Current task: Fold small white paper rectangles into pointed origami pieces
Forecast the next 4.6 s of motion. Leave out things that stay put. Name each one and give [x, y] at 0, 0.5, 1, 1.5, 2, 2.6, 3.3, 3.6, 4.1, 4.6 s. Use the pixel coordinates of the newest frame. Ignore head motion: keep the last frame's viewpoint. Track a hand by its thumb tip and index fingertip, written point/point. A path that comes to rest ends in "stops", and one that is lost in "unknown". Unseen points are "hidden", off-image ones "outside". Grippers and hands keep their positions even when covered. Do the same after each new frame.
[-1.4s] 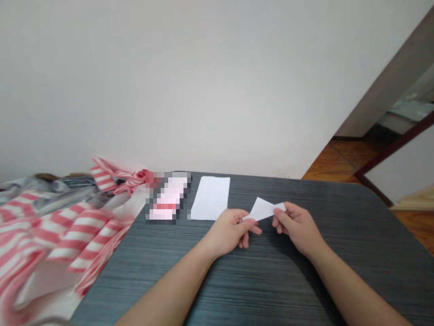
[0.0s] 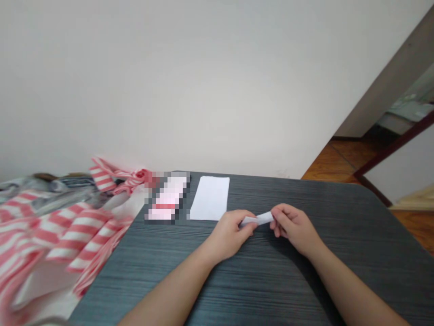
folded white origami paper: [259, 219] [253, 212] [258, 213] [259, 215] [256, 220] [255, 217] [255, 218] [253, 216] [254, 220] [253, 224]
left hand: [257, 224]/[260, 226] [255, 217]/[256, 222] [255, 218]/[261, 223] [255, 220]/[261, 224] [258, 227]/[264, 224] [257, 220]/[260, 223] [259, 219]/[262, 222] [258, 220]/[256, 210] [261, 222]/[262, 228] [261, 221]/[261, 227]
right hand: [272, 211]/[272, 221] [270, 220]/[259, 213] [268, 221]/[263, 218] [267, 218]/[263, 219] [267, 218]/[264, 225] [268, 217]/[266, 224] [265, 220]/[266, 226] [266, 219]/[267, 224] [264, 221]/[266, 229] [265, 222]/[261, 221]

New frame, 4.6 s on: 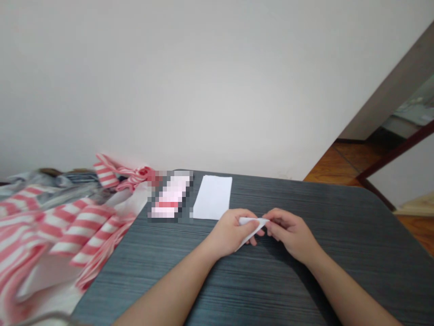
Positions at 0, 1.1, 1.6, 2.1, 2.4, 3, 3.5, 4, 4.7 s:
folded white origami paper: [255, 225] [249, 236] [254, 231] [251, 239] [251, 236] [252, 234] [257, 221] [257, 236] [263, 214]
left hand: [263, 223]/[263, 229] [263, 225]/[264, 234] [263, 226]/[263, 234] [264, 228]/[263, 235] [263, 226]/[264, 234] [264, 224]/[264, 230] [262, 222]/[263, 230] [261, 226]/[264, 213] [255, 220]/[248, 232]
right hand: [266, 224]/[263, 223] [270, 229]/[264, 238] [266, 226]/[265, 237] [266, 229]/[268, 240] [266, 227]/[267, 238] [268, 225]/[269, 236] [274, 218]/[275, 228] [270, 220]/[275, 231] [280, 210]/[271, 220]

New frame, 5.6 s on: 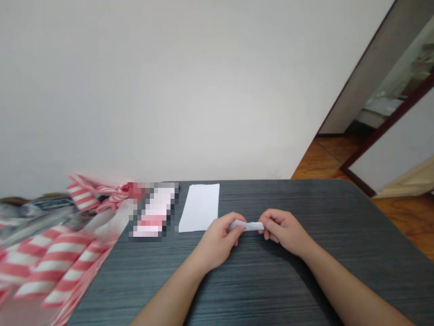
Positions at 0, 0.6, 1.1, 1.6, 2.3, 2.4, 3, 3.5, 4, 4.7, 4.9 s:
folded white origami paper: [250, 226] [250, 223] [242, 213] [248, 214] [248, 214] [248, 214] [247, 218] [244, 222] stops
left hand: [245, 226]/[248, 228] [251, 226]/[253, 231] [245, 214]/[247, 222] [246, 218]/[254, 220] [249, 218]/[254, 224] [248, 218]/[252, 226] [249, 221]/[250, 225] [251, 225]/[252, 226] [246, 222]/[247, 225] [246, 224]/[244, 213] [246, 225]/[247, 224]
right hand: [260, 219]/[262, 230] [261, 217]/[264, 225] [259, 218]/[249, 213] [258, 218]/[254, 219] [258, 214]/[256, 220] [259, 214]/[257, 218] [260, 217]/[258, 221] [256, 222]/[256, 229] [253, 224]/[253, 229] stops

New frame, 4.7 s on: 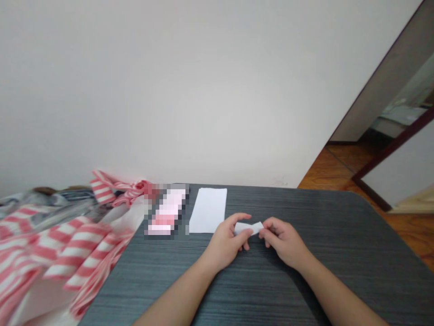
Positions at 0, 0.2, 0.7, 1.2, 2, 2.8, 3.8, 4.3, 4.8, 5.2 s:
folded white origami paper: [250, 228] [249, 230] [250, 233] [250, 231] [249, 234] [246, 242] [246, 240] [245, 239] [248, 237] [249, 239]
left hand: [253, 231]/[251, 219] [253, 231]/[254, 231] [254, 233]/[255, 238] [254, 231]/[254, 232] [252, 232]/[255, 240] stops
right hand: [261, 231]/[262, 237] [261, 233]/[262, 238] [259, 235]/[261, 242] [260, 232]/[262, 239] [258, 235]/[253, 235] [260, 236]/[255, 246] [257, 238]/[259, 250] stops

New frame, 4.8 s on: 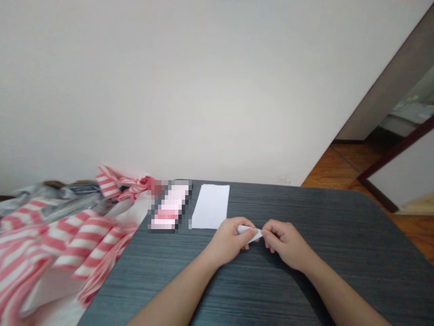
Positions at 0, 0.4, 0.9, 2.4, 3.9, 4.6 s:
folded white origami paper: [252, 234] [252, 236] [258, 218] [259, 225] [258, 232] [260, 231]
left hand: [256, 231]/[257, 236] [258, 232]/[258, 239] [253, 220]/[254, 218] [254, 223]/[254, 219] [261, 237]/[258, 226] [256, 228]/[257, 215]
right hand: [263, 233]/[265, 244] [262, 234]/[265, 247] [272, 221]/[274, 232] [270, 223]/[276, 236] [260, 231]/[256, 229] [267, 226]/[258, 217]

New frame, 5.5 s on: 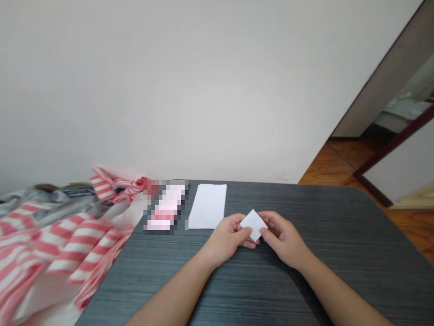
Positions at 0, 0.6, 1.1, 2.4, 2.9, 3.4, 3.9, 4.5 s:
folded white origami paper: [253, 224] [253, 224] [253, 223] [256, 233] [260, 237] [259, 237] [253, 225] [255, 229]
left hand: [257, 230]/[256, 225] [256, 229]/[256, 225] [256, 229]/[256, 224] [262, 242]/[260, 243] [262, 249]/[260, 249] [262, 247]/[260, 247] [261, 236]/[259, 233] [254, 223]/[260, 238]
right hand: [261, 230]/[257, 217] [263, 225]/[265, 231] [266, 223]/[268, 235] [261, 227]/[262, 235] [261, 225]/[266, 236] [262, 223]/[266, 233] [262, 226]/[267, 240] [263, 226]/[269, 239]

